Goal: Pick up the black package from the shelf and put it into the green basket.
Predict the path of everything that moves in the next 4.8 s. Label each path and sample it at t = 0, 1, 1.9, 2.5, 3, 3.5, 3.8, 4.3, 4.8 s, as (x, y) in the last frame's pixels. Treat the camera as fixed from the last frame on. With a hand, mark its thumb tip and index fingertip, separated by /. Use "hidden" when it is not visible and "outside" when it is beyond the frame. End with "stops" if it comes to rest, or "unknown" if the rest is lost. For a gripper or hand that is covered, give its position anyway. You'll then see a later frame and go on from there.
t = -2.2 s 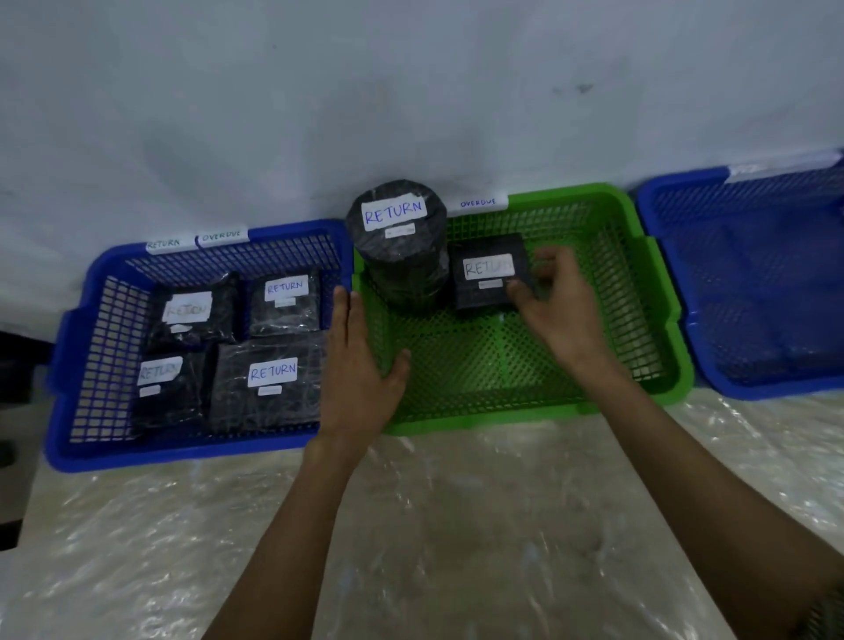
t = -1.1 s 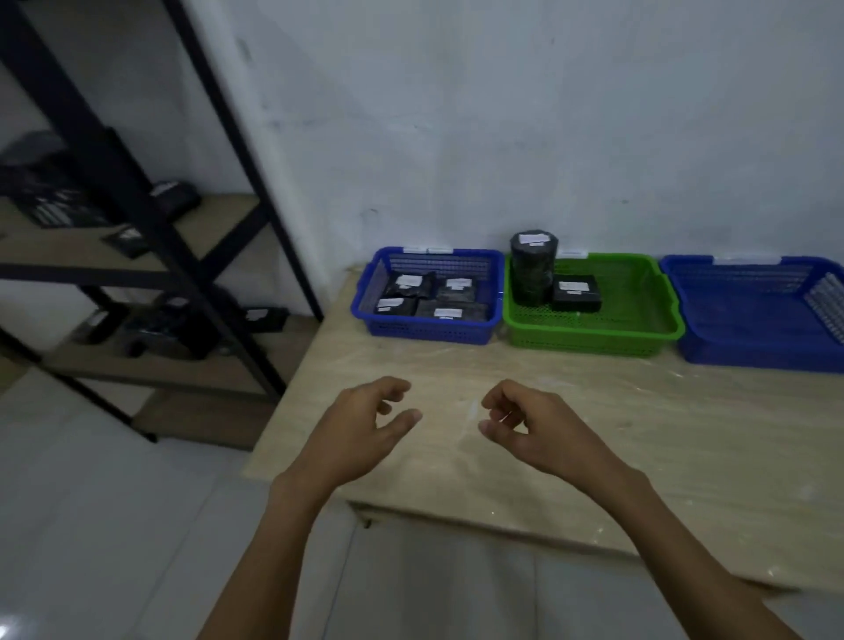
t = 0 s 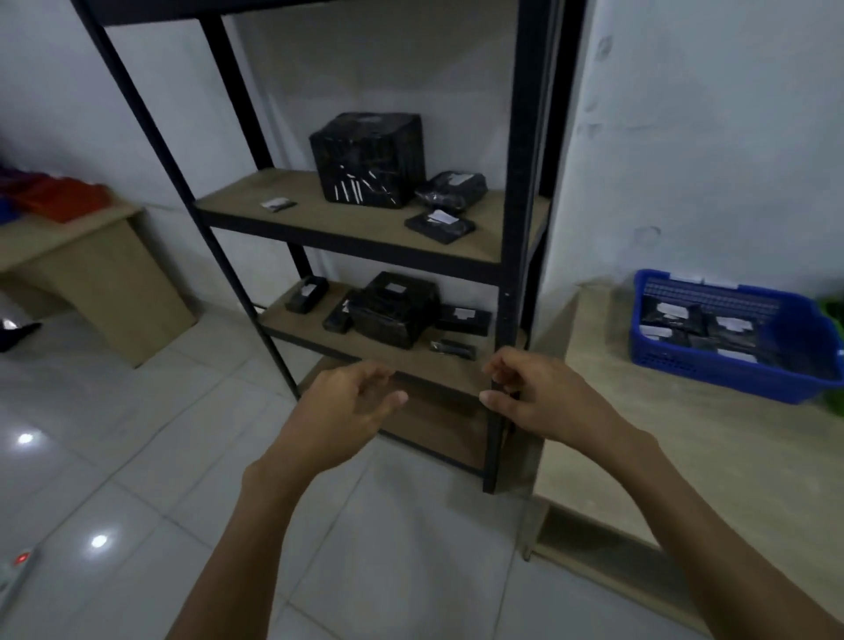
thick square black wrapped package: (452, 190) (452, 190) (452, 178) (441, 173) (432, 221) (437, 294) (442, 357) (546, 514) outside
left hand: (407, 392)/(398, 367) (390, 229)/(390, 215) (398, 231)/(401, 215) (398, 231)/(402, 214) (386, 239)/(393, 232) (383, 304)/(391, 297) (376, 354)/(388, 348) (456, 469)/(469, 448) (796, 590)/(774, 544)
right hand: (477, 393)/(481, 371) (424, 199)/(431, 200) (440, 170)/(456, 174) (434, 156)/(449, 162) (425, 195)/(441, 199) (434, 269)/(450, 267) (439, 341)/(455, 329) (564, 515)/(579, 495) outside

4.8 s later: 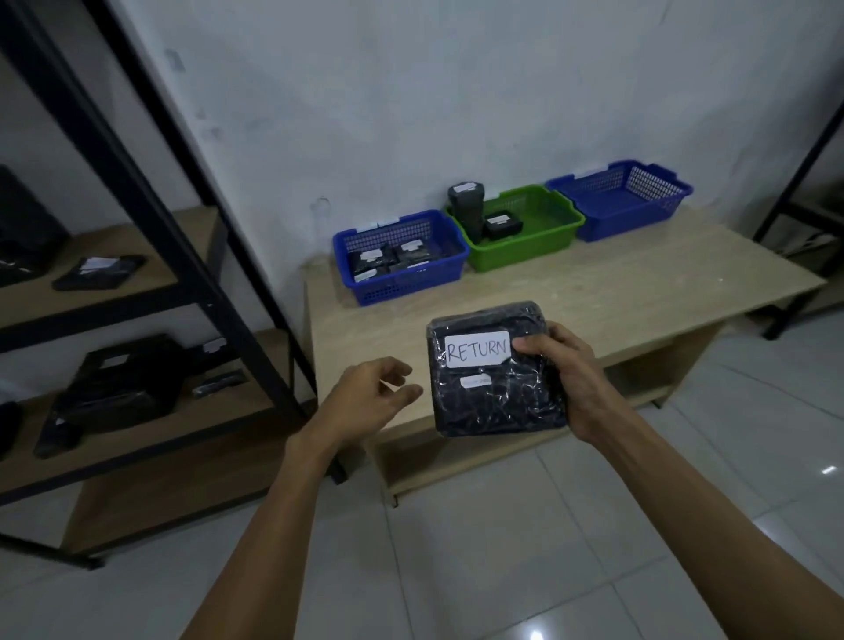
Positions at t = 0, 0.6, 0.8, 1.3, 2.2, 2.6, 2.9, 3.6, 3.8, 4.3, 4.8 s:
thick square black wrapped package: (494, 369) (548, 240) (549, 227) (533, 208) (493, 238) (492, 244) (492, 245) (492, 242) (491, 247) (491, 250) (491, 238)
left hand: (419, 383)/(411, 366) (483, 266)/(474, 263) (492, 253)/(480, 251) (505, 238)/(479, 225) (508, 240)/(456, 226) stops
right hand: (509, 346)/(512, 329) (559, 227)/(559, 226) (557, 215)/(554, 216) (538, 195)/(532, 203) (495, 229)/(494, 234) (495, 233)/(497, 238) (497, 232)/(499, 240) (492, 235)/(497, 234) (496, 255)/(498, 231) (497, 256)/(503, 230) (496, 241)/(492, 220)

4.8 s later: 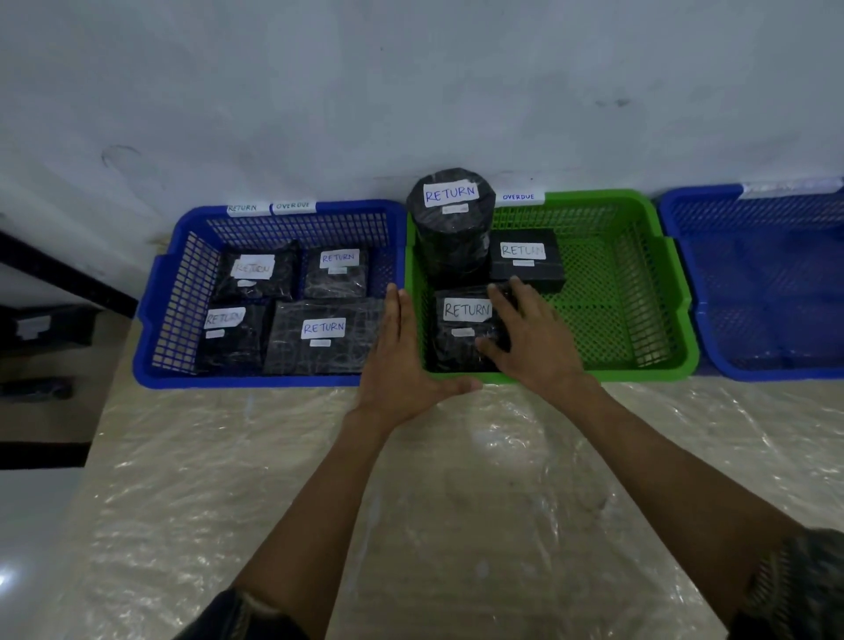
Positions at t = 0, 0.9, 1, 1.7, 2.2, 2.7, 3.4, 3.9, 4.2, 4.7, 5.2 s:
left hand: (484, 382)/(400, 287) (483, 381)/(400, 286) (483, 382)/(400, 287) (430, 401)/(404, 353) outside unknown
right hand: (477, 339)/(493, 279) (468, 349)/(486, 280) (467, 346)/(486, 277) (484, 396)/(494, 368) outside outside outside outside outside outside outside

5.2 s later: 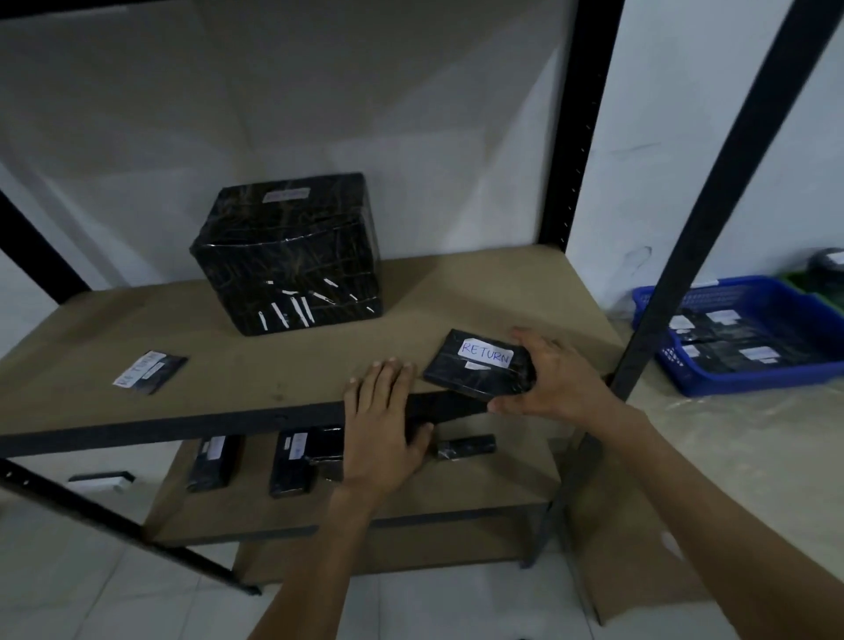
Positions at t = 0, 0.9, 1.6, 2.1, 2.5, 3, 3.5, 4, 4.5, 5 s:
flat rectangular black package: (479, 367) outside outside outside outside outside outside outside outside outside
left hand: (432, 422)/(408, 367) outside/(740, 570) outside outside outside outside outside outside outside outside
right hand: (488, 406)/(507, 326) outside outside outside outside outside outside outside outside outside

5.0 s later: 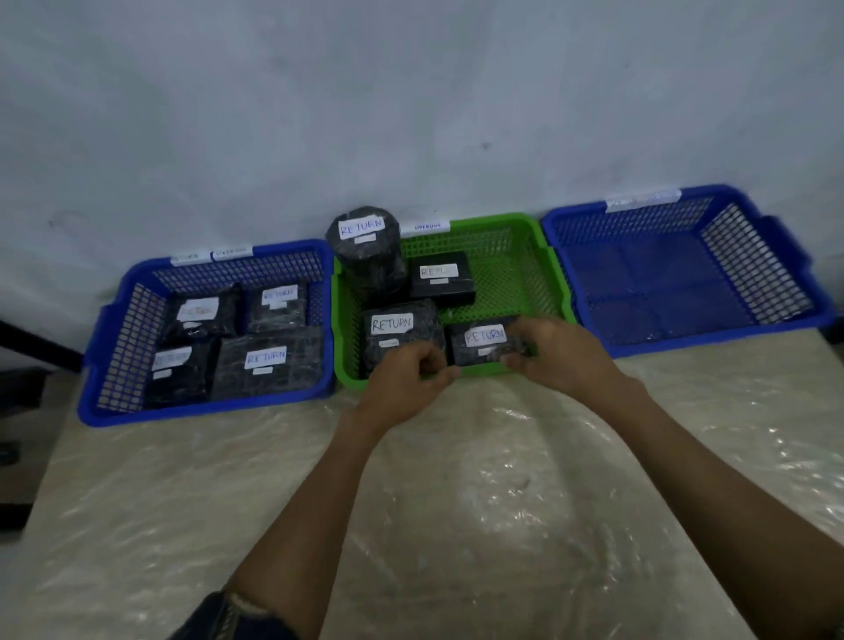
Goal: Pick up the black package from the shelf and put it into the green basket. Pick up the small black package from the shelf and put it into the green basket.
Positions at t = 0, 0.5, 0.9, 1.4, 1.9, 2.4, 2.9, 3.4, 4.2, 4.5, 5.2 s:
left hand: (457, 370)/(439, 376) (340, 545)/(316, 549) outside unknown
right hand: (502, 354)/(506, 328) (436, 540)/(447, 483) outside unknown

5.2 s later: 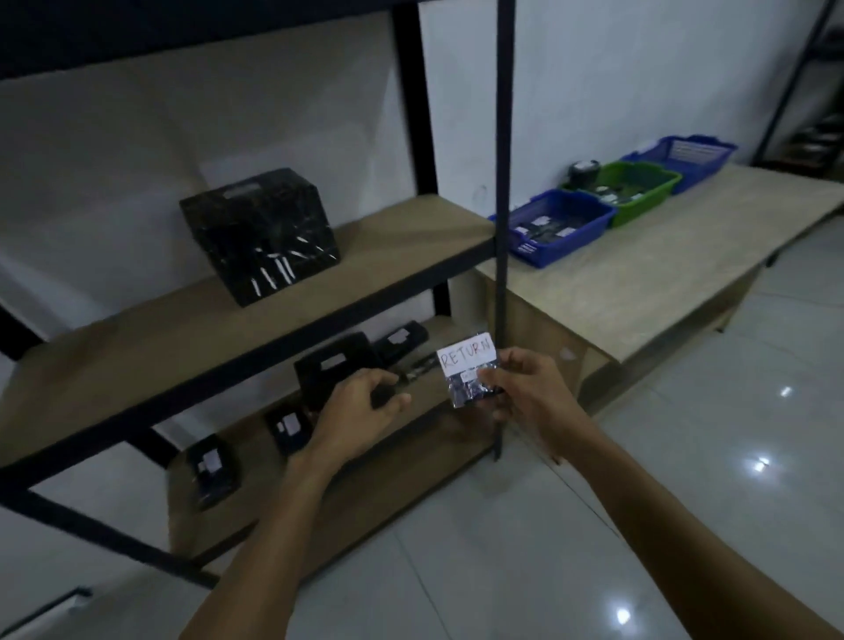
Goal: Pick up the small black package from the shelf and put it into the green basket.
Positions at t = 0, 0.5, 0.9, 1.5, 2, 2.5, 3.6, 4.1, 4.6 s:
small thin black packet: (470, 368) (680, 334) (770, 272) (731, 192) (715, 167) (692, 157) (620, 184) stops
left hand: (408, 394)/(399, 376) (598, 373)/(579, 354) (701, 315)/(672, 304) (677, 217)/(664, 217) (683, 189)/(667, 193) (666, 180)/(650, 183) (667, 184)/(653, 198) stops
right hand: (479, 371)/(478, 371) (689, 338)/(687, 338) (779, 274)/(771, 275) (737, 192)/(732, 192) (719, 169)/(718, 168) (695, 157)/(693, 158) (623, 188)/(620, 182) (628, 193)/(616, 194) (631, 189)/(617, 189)

